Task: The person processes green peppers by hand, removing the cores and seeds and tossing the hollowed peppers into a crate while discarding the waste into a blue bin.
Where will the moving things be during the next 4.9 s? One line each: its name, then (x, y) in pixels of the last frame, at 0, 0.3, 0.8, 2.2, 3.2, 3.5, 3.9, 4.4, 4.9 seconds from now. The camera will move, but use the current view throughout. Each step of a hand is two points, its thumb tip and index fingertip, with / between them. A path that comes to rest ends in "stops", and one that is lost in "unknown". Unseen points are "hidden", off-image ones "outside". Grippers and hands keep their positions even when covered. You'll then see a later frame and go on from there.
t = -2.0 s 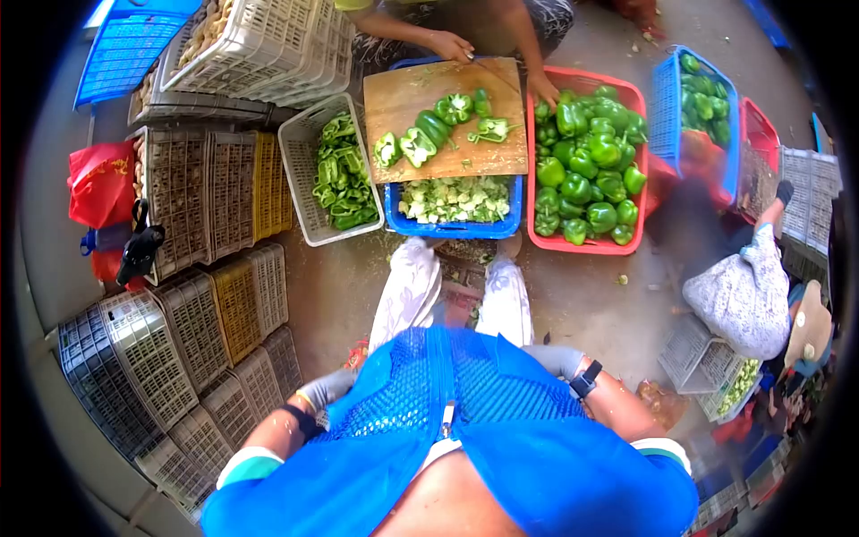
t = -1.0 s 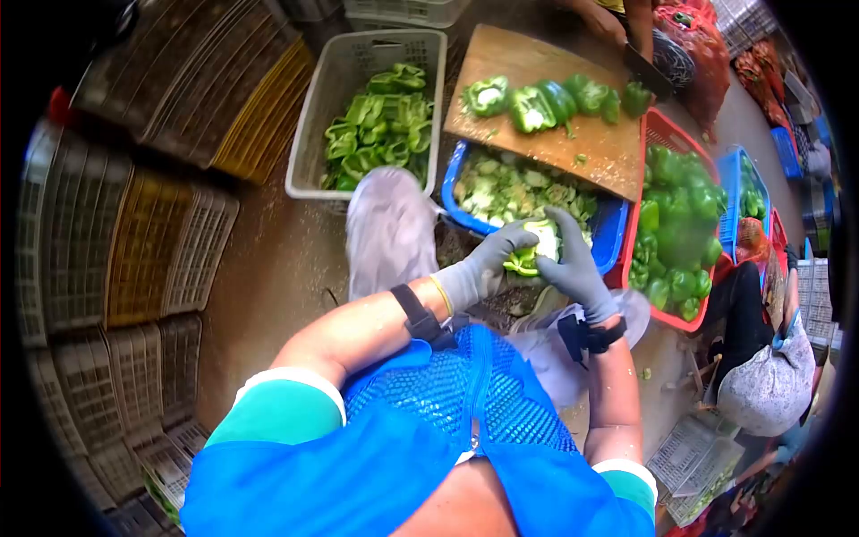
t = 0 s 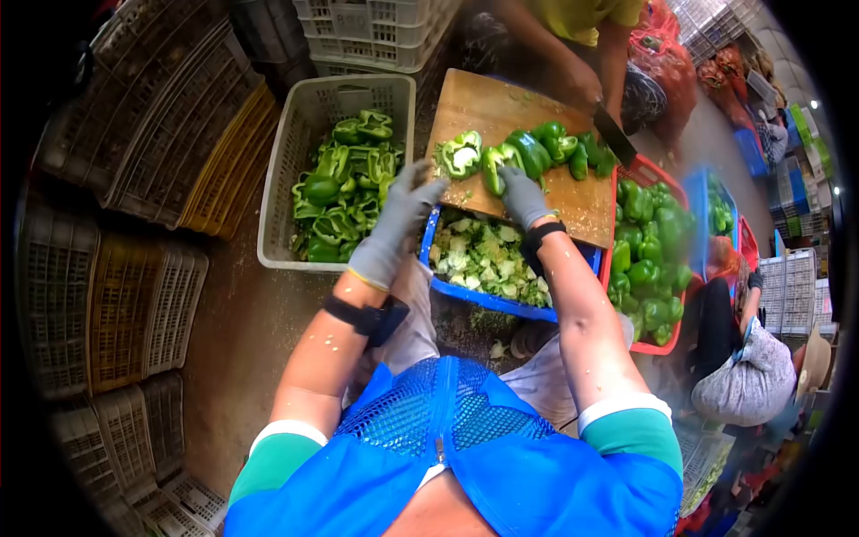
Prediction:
green pepper half: (499, 168) (485, 207) hidden hidden hidden hidden hidden hidden hidden
green pepper half: (460, 156) (460, 156) (457, 150) (564, 227) (425, 175) hidden hidden hidden hidden
green pepper half: hidden hidden hidden hidden (572, 177) (563, 180) (504, 208) hidden hidden
green pepper half: hidden hidden hidden hidden (608, 193) (608, 193) (608, 193) (597, 198) (479, 207)
left hand: (446, 180)/(431, 162) (492, 201)/(498, 199) (397, 156)/(402, 161) (557, 228)/(549, 196) (414, 160)/(422, 160) (469, 179)/(473, 179) (499, 203)/(492, 196) (499, 192)/(494, 182) (470, 178)/(479, 183)
right hand: (505, 194)/(499, 172) (481, 240)/(478, 213) (471, 171)/(454, 156) (576, 231)/(576, 212) (528, 243)/(522, 247) (552, 194)/(566, 182) (489, 250)/(505, 250) (588, 223)/(598, 203) (482, 261)/(500, 240)

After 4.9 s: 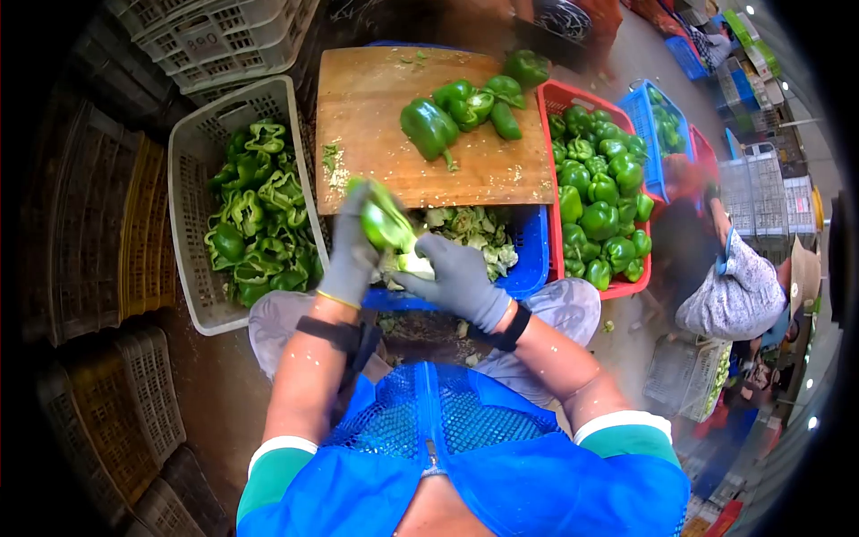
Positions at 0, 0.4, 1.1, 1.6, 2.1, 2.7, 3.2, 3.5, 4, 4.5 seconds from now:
green pepper half with stem: (428, 128) (421, 122) (436, 160) hidden hidden hidden hidden hidden hidden hidden
green pepper half: hidden hidden (400, 114) (395, 163) (422, 206) (406, 207) (363, 138) hidden hidden hidden
green pepper half: hidden hidden hidden (439, 116) (439, 116) (439, 116) (439, 116) (446, 125) (354, 206) hidden
left hand: (365, 185)/(381, 182) (339, 162)/(349, 155) (415, 219)/(390, 204) (381, 196)/(366, 170) (398, 217)/(394, 180) (397, 222)/(391, 194) (422, 246)/(412, 207) (377, 177)/(393, 182) (344, 200)/(337, 187) (309, 180)/(321, 176)
right hand: (402, 285)/(417, 251) (416, 144)/(430, 104) (441, 153)/(435, 147) (402, 169)/(404, 141) (423, 198)/(428, 177) (390, 224)/(409, 194) (437, 106)/(448, 100) (428, 144)/(440, 113) (366, 242)/(379, 223) (371, 115)/(381, 98)

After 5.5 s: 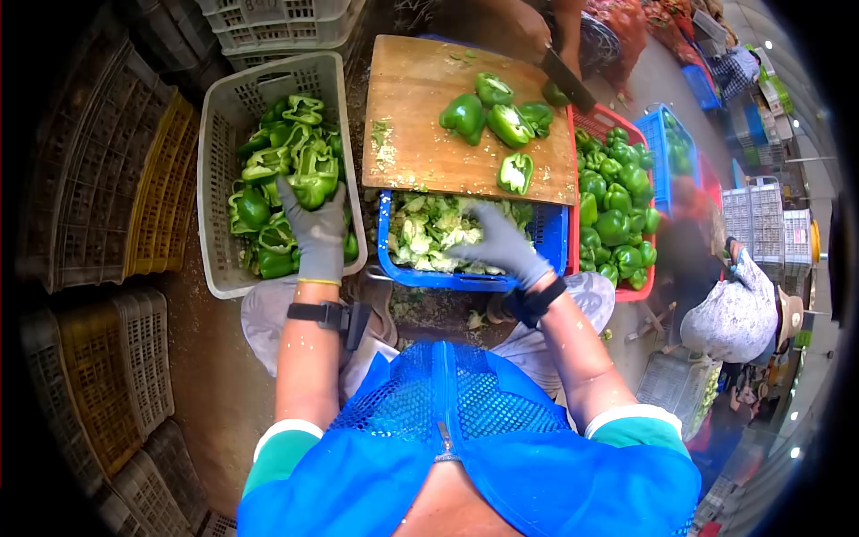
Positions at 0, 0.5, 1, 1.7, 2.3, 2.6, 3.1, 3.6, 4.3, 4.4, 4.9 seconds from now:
green pepper half: (463, 117) (463, 117) (456, 110) (453, 205) (405, 95) (298, 127) hidden hidden hidden hidden hidden
green pepper half: (509, 125) (509, 125) (509, 125) (509, 125) (495, 120) (459, 146) (446, 233) (333, 161) hidden hidden hidden
green pepper half: (515, 172) (435, 232) hidden hidden hidden hidden hidden hidden hidden hidden hidden
green pepper half: (493, 89) (493, 89) (493, 89) (493, 89) (493, 89) (493, 89) (493, 89) (493, 89) (440, 173) (439, 200) (339, 169)
left hand: (282, 179)/(296, 171) (435, 193)/(443, 190) (360, 158)/(373, 157) (468, 228)/(454, 189) (462, 237)/(442, 190) (411, 165)/(430, 182) (440, 198)/(445, 189) (353, 158)/(297, 147) (421, 174)/(427, 184) (432, 185)/(441, 193) (367, 163)/(320, 149)
right hand: (453, 246)/(469, 210) (434, 248)/(433, 220) (442, 124)/(458, 95) (467, 194)/(455, 174) (488, 100)/(507, 84) (461, 163)/(465, 133) (433, 245)/(447, 214) (436, 183)/(447, 194) (437, 180)/(451, 171) (428, 217)/(440, 201) (444, 286)/(458, 271)

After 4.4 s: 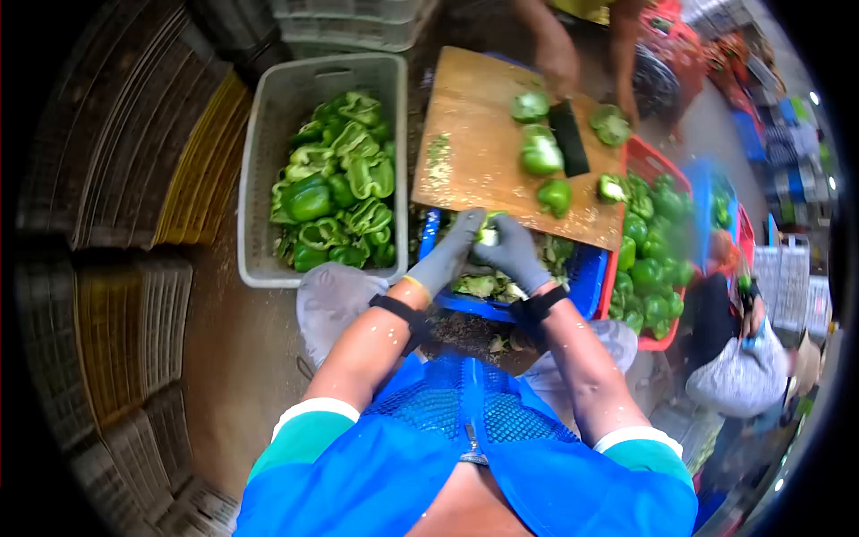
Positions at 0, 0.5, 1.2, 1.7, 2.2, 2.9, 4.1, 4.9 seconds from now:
green pepper half: (489, 231) (398, 190) hidden hidden hidden hidden hidden hidden
green pepper half: (554, 197) (554, 197) (554, 197) (554, 197) (554, 197) (540, 221) (522, 225) hidden
green pepper half: (541, 150) (541, 150) (553, 325) (555, 378) (545, 357) hidden hidden hidden
green pepper half: (609, 125) (609, 125) (609, 125) (609, 125) (609, 125) (609, 125) (609, 125) (482, 236)
left hand: (483, 212)/(490, 220) (424, 185)/(378, 160) (506, 321)/(522, 277) (522, 359)/(518, 322) (477, 268)/(473, 270) (487, 272)/(487, 262) (483, 265)/(459, 259) (493, 259)/(464, 218)
right hand: (474, 244)/(487, 228) (478, 315)/(493, 301) (533, 262)/(498, 265) (527, 302)/(513, 297) (551, 309)/(527, 298) (529, 220)/(543, 196) (502, 220)/(517, 212) (507, 246)/(520, 238)

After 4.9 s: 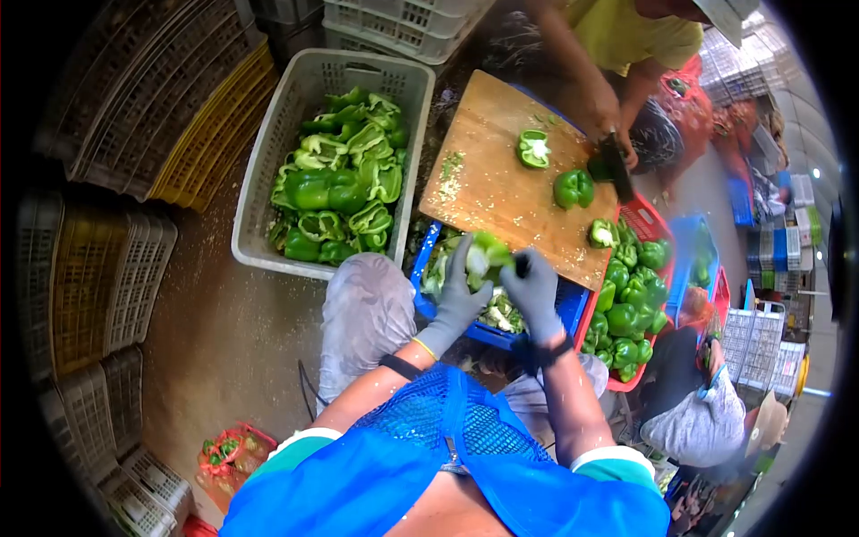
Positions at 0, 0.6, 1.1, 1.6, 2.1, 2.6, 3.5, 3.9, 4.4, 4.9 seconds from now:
green pepper half: (533, 149) (533, 149) (530, 146) (467, 260) (467, 293) (471, 285) hidden hidden hidden hidden
green pepper half: (486, 255) (514, 289) (385, 105) hidden hidden hidden hidden hidden hidden hidden
green pepper half: (573, 189) (573, 189) (573, 189) (573, 189) (573, 189) (573, 189) (509, 221) (514, 307) (525, 306) hidden
green pepper half: hidden hidden hidden (579, 208) (579, 208) (579, 208) (579, 208) (579, 208) (579, 208) (530, 229)
left hand: (487, 279)/(468, 236) (473, 275)/(475, 267) (483, 286)/(473, 270) (477, 259)/(479, 253) (377, 236)/(408, 216) (487, 294)/(480, 282) (457, 244)/(457, 241) (502, 329)/(501, 296) (478, 287)/(452, 276) (479, 248)/(488, 263)
right hand: (503, 269)/(515, 264) (523, 287)/(524, 265) (527, 153)/(529, 146) (481, 279)/(478, 260) (490, 297)/(503, 280) (483, 300)/(500, 281) (498, 229)/(513, 208) (523, 307)/(499, 275) (537, 276)/(534, 273) (526, 251)/(540, 228)

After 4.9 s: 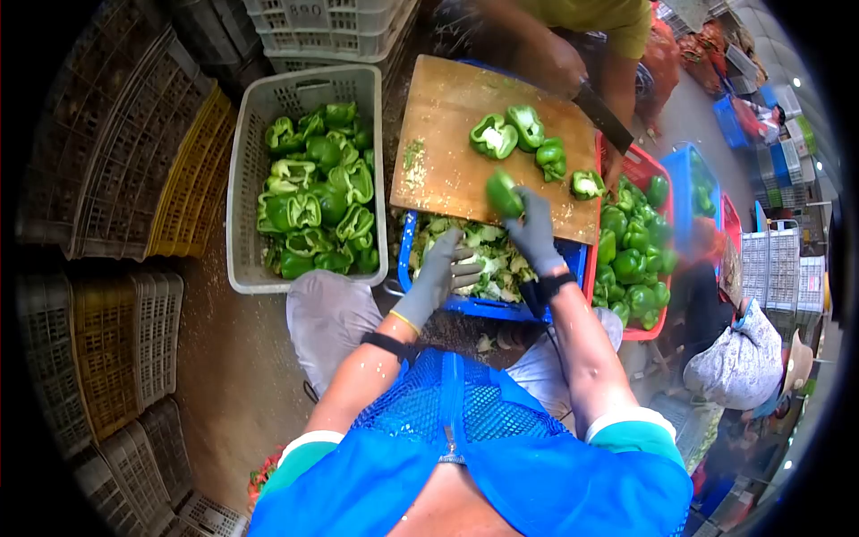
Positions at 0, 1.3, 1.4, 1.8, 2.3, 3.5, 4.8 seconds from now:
green pepper half: (493, 136) (493, 136) (493, 136) (451, 232) (342, 181) hidden hidden
green pepper half: (505, 195) (339, 180) (295, 142) hidden hidden hidden hidden
green pepper half: (525, 126) (525, 126) (525, 126) (525, 126) (525, 126) (477, 235) hidden
green pepper half: (550, 158) (550, 158) (550, 158) (550, 158) (550, 158) (550, 158) (478, 254)
left hand: (452, 225)/(470, 238) (311, 202)/(344, 167) (333, 191)/(354, 169) (443, 215)/(456, 219) (335, 193)/(357, 180) (483, 264)/(476, 238) (473, 236)/(485, 231)
right hand: (506, 218)/(514, 192) (503, 253)/(508, 228) (488, 171)/(496, 148) (454, 252)/(454, 238) (494, 257)/(504, 232) (497, 229)/(493, 223) (461, 281)/(469, 257)

